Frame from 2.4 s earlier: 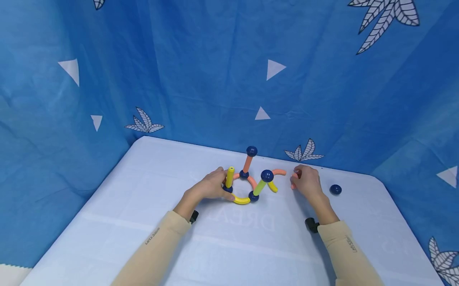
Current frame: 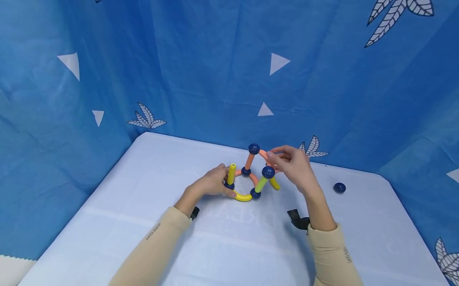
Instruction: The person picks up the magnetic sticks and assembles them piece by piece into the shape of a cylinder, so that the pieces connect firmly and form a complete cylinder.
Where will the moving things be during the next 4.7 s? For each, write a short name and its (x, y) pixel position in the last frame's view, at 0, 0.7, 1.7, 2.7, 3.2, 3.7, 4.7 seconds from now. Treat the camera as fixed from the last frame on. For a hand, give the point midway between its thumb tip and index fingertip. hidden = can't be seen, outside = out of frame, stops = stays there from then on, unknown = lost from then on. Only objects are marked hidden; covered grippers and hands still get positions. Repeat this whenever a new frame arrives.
pink curved magnetic stick: (265, 156) (265, 152) (259, 149) stops
dark blue magnetic ball: (339, 188) (339, 188) (339, 188) (337, 183) (320, 174) (303, 158) (251, 170)
right hand: (270, 154) (258, 187) (259, 183) (337, 187) (319, 176) (303, 156) (247, 170)

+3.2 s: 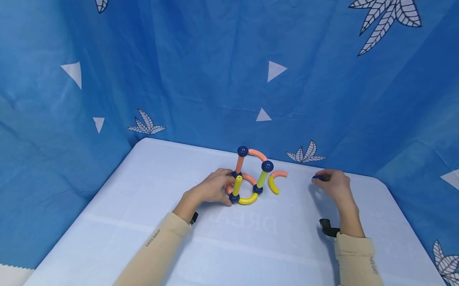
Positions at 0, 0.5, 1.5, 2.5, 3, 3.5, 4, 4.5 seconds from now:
pink curved magnetic stick: (257, 154) (257, 152) (257, 152) (255, 151) (246, 153) (244, 155) stops
yellow curved magnetic stick: (273, 185) (273, 185) hidden (272, 181) (273, 183) (272, 185) (273, 176) (265, 175)
dark blue magnetic ball: (318, 178) (301, 162) (250, 174) (251, 175) (249, 179) stops
left hand: (235, 198) (235, 201) (237, 202) (239, 178) (232, 183) (230, 186) stops
right hand: (317, 179) (301, 160) (247, 174) (270, 182) (272, 183) (268, 187) (273, 171) (267, 170)

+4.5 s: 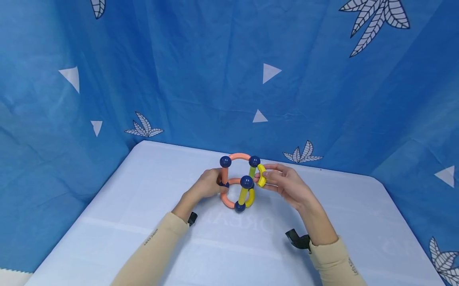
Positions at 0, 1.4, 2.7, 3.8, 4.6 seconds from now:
magnetic stick and ball frame: (240, 184) (239, 180) (247, 175) (250, 177) (251, 177)
pink curved magnetic stick: (277, 168) (277, 168) (277, 168) (284, 181) (266, 181)
yellow curved magnetic stick: (262, 175) (259, 167) (261, 154) stops
dark blue magnetic ball: (247, 182) (250, 178) (264, 169) (268, 168) (270, 168)
left hand: (227, 188) (228, 186) (234, 186) (237, 192) (239, 197)
right hand: (264, 170) (243, 201) (268, 181) (285, 181) (267, 183)

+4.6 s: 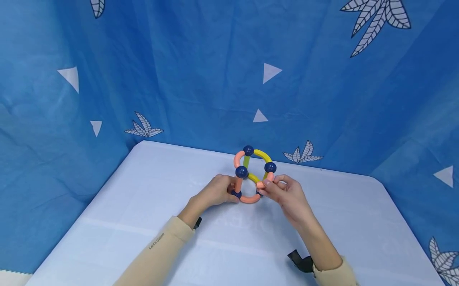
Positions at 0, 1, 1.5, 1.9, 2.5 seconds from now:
magnetic stick and ball frame: (252, 177) (250, 176) (257, 178) (255, 178) (260, 173)
pink curved magnetic stick: (238, 157) (237, 158) (242, 165) (242, 165) (249, 162)
pink curved magnetic stick: (268, 181) (258, 176) (268, 176) (269, 175) (276, 170)
dark blue magnetic ball: (270, 168) (270, 166) (274, 163) (273, 161) (278, 156)
left hand: (240, 197) (238, 201) (244, 200) (245, 176) (250, 170)
right hand: (268, 183) (253, 191) (267, 194) (266, 186) (269, 176)

